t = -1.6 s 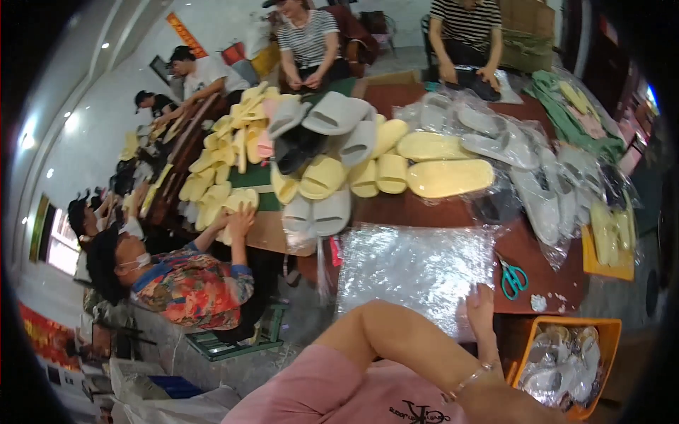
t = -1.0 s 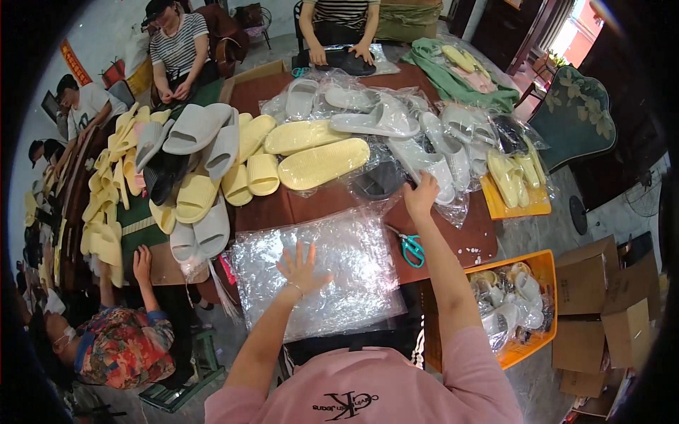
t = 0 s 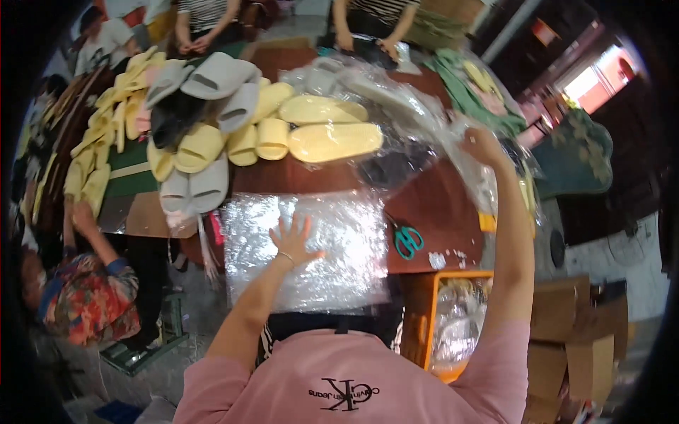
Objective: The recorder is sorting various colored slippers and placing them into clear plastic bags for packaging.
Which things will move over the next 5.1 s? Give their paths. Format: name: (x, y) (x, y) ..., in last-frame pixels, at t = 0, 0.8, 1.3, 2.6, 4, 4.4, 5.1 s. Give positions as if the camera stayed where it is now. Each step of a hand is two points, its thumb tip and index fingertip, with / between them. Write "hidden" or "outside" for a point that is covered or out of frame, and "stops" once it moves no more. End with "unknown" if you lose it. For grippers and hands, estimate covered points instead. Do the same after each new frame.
pair of gray slippers: (451, 138) (301, 243) (300, 242) (415, 237) (338, 236) (323, 234) (297, 264)
clear plastic bag: (456, 146) (310, 246) (309, 247) (305, 251) (292, 251) (297, 254) (308, 253)
left hand: (323, 256)/(308, 218) (230, 236)/(245, 239) (254, 246)/(246, 237) (241, 249)/(236, 250) (257, 256)/(249, 243) (260, 279)/(249, 265) (241, 275)/(239, 277)
right hand: (462, 145)/(468, 142) (372, 203)/(374, 203) (334, 237)/(338, 231) (425, 241)/(427, 232) (344, 236)/(352, 229) (334, 239)/(339, 233) (303, 267)/(307, 257)

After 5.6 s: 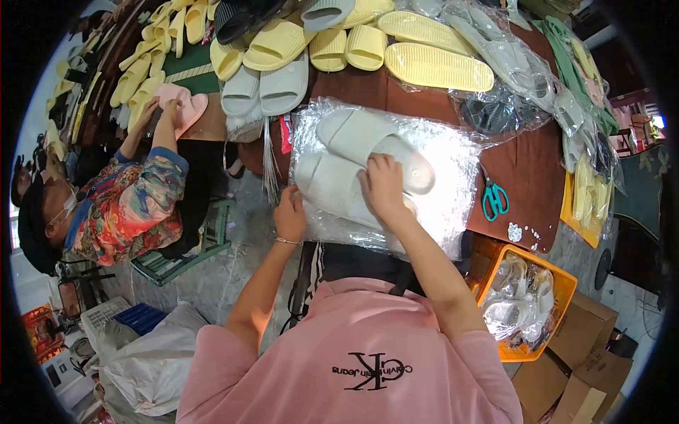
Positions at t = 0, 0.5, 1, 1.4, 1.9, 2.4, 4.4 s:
pair of gray slippers: (359, 166) (366, 169) (368, 170) (367, 170) (376, 172) (366, 170) (375, 127)
left hand: (298, 197)/(293, 189) (334, 162)/(321, 139) (366, 151)/(353, 122) (365, 150)/(353, 122) (365, 150)/(357, 123) (356, 146)/(348, 119) (303, 105)/(316, 104)
right hand: (364, 175)/(369, 163) (422, 173)/(423, 170) (414, 173)/(413, 168) (413, 172)/(414, 167) (438, 178)/(440, 175) (510, 230)/(512, 232) unknown

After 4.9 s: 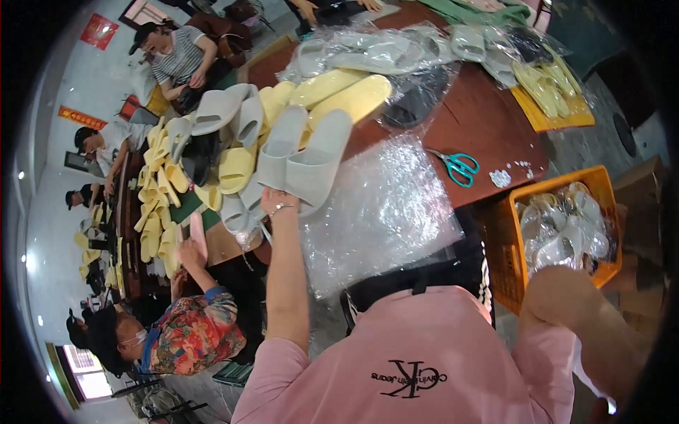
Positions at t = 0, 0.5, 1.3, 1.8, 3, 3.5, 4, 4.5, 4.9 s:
pair of gray slippers: (302, 156) (290, 102) (229, 116) (222, 117) stops
pair of gray slippers: (380, 52) (380, 52) (380, 52) (387, 61) (379, 146) (366, 213) (363, 218) (371, 215) (378, 209)
clear plastic bag: (382, 54) (382, 54) (382, 54) (391, 63) (378, 137) (365, 214) stops
left hand: (266, 186)/(275, 174) (233, 142)/(244, 129) (178, 111)/(183, 114) (380, 227)/(367, 197) (344, 188)/(351, 174) (297, 218)/(287, 210) (316, 237)/(304, 229) (313, 236)/(319, 239) (298, 235)/(301, 238)

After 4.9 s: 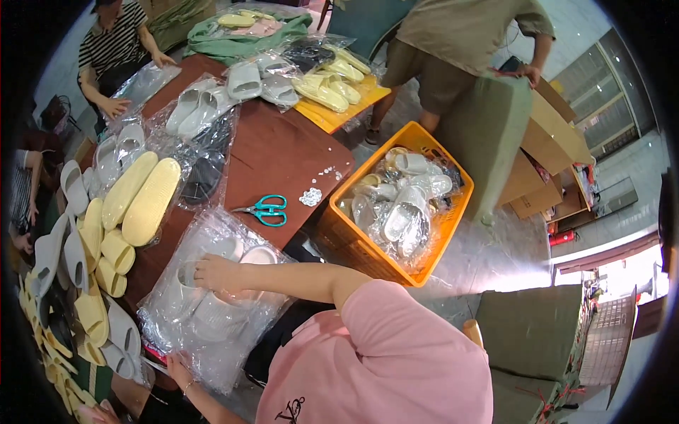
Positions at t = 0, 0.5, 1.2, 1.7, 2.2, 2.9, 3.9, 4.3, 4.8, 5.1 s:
pair of gray slippers: (217, 288) (245, 233) (220, 268) (209, 253) (211, 230) (211, 230) (194, 239) (210, 288) (190, 312) (194, 272)
clear plastic bag: (212, 299) (216, 309) (219, 308) (212, 316) (216, 321) (207, 306) (205, 315) (205, 310) (214, 305) (214, 305)
left hand: (171, 350)/(174, 351) (167, 351)/(167, 348) (181, 338)/(181, 334) (198, 358)/(199, 360) (176, 355)/(183, 357) (155, 305)/(158, 308) (212, 367)/(205, 362) (200, 368)/(193, 365) (229, 348)/(218, 344) (231, 349)/(209, 343)
right hand: (213, 291)/(205, 286) (242, 236)/(234, 232) (228, 261)/(216, 256) (220, 253)/(207, 247) (218, 329)/(192, 307) (244, 338)/(221, 333) (197, 234)/(190, 226) (209, 283)/(205, 281) (196, 307)/(183, 301) (200, 271)/(192, 262)

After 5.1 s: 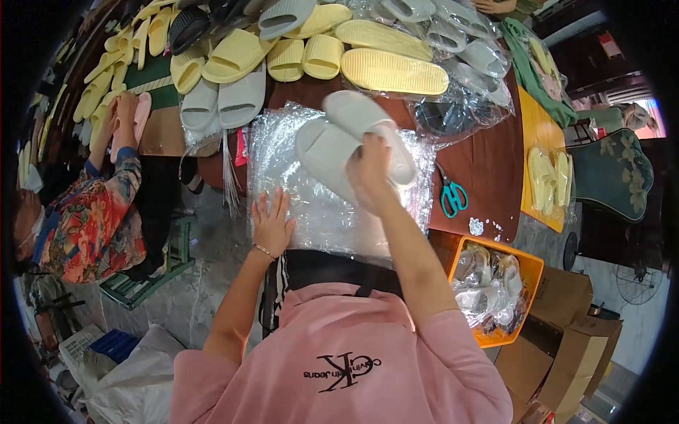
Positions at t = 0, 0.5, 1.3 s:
pair of gray slippers: (353, 148) (359, 187) (380, 188)
left hand: (292, 221)/(286, 195) (291, 173)/(283, 148) (379, 166)/(376, 138)
right hand: (359, 154)/(363, 142) (364, 194)/(365, 181) (419, 188)/(420, 185)

